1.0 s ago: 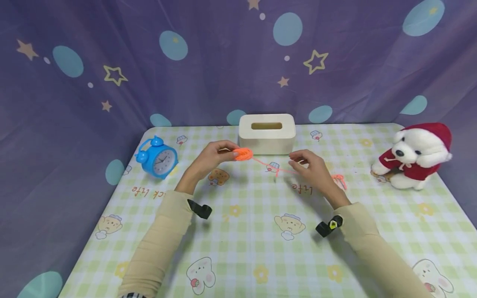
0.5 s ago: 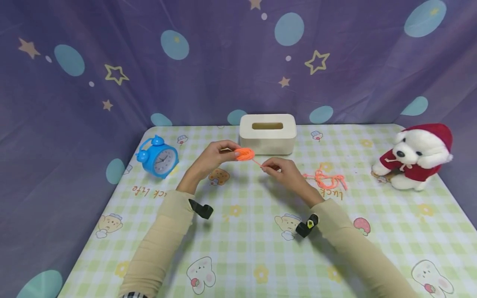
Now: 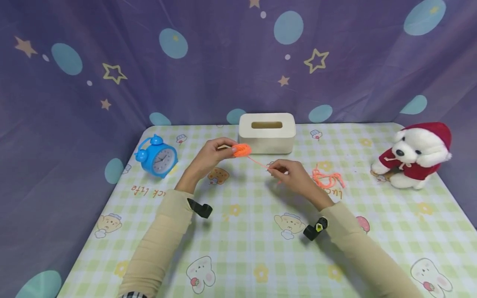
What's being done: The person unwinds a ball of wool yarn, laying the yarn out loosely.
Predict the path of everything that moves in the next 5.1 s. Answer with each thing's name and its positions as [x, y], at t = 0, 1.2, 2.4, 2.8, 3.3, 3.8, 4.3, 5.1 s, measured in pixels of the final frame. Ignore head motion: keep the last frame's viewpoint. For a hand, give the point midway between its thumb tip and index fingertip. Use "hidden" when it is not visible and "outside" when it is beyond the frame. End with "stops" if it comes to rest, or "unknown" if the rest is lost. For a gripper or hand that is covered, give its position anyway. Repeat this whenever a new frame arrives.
ball of orange yarn: [241, 150] [238, 149] [236, 147] [234, 146] [231, 147] [233, 147] [238, 152] [241, 154]
left hand: [232, 148] [229, 147] [228, 144] [225, 142] [222, 142] [224, 143] [230, 146] [233, 150]
right hand: [263, 171] [318, 153] [330, 153] [335, 153] [350, 154] [339, 167] [332, 165] [262, 159]

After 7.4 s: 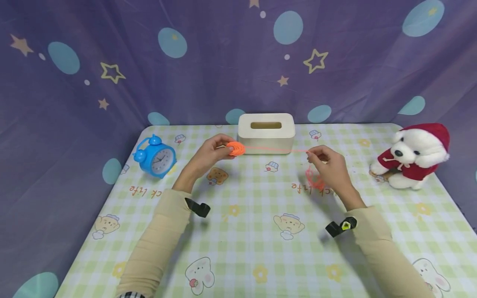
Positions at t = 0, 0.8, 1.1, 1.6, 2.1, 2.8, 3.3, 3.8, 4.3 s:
right hand: [302, 153] [323, 149] [330, 147] [347, 150] [338, 164] [328, 161] [283, 157] [259, 165] [281, 148]

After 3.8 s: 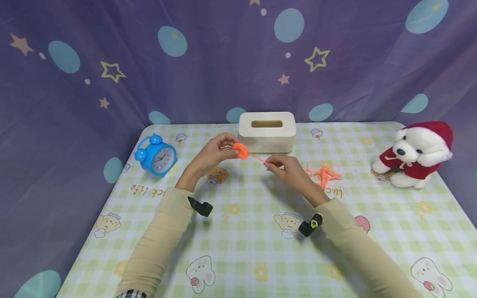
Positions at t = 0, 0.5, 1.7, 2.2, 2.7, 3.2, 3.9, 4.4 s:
ball of orange yarn: [241, 151] [238, 153] [235, 152] [235, 152] [232, 150] [230, 149] [237, 150] [240, 151]
right hand: [260, 164] [281, 147] [330, 141] [341, 143] [350, 147] [358, 152] [339, 168] [327, 159]

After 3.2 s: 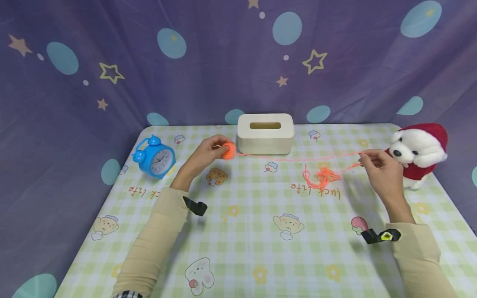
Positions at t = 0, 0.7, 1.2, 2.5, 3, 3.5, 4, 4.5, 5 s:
ball of orange yarn: [229, 151] [236, 152] [239, 152] [240, 154] [239, 153] [237, 152] [237, 153] [236, 150] [231, 142]
left hand: [225, 146] [231, 148] [232, 148] [234, 151] [234, 149] [232, 149] [232, 149] [230, 146] [224, 137]
right hand: [355, 153] [337, 169] [325, 160] [266, 158] [287, 151] [310, 147] [333, 144] [333, 146] [335, 154]

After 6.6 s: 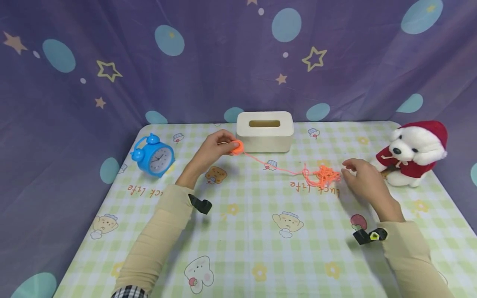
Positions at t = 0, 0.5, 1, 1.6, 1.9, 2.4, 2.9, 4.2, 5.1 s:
right hand: [337, 166] [287, 156] [255, 165] [271, 154] [282, 156] [309, 156] [333, 153] [371, 158] [342, 170]

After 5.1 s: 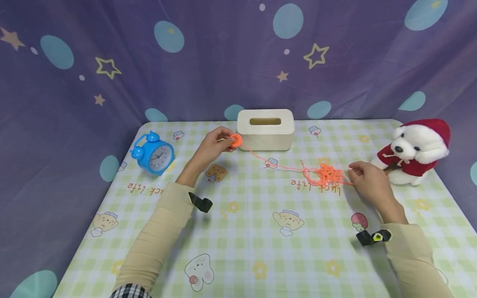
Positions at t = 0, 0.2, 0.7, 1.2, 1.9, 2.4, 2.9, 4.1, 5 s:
ball of orange yarn: [236, 141] [237, 141] [240, 141] [242, 143] [241, 143] [244, 148] [240, 147] [238, 147] [231, 145]
left hand: [230, 137] [231, 137] [234, 138] [236, 140] [237, 141] [239, 141] [236, 141] [234, 142] [227, 141]
right hand: [344, 168] [336, 163] [286, 157] [251, 158] [263, 151] [271, 152] [282, 147] [335, 144] [364, 150]

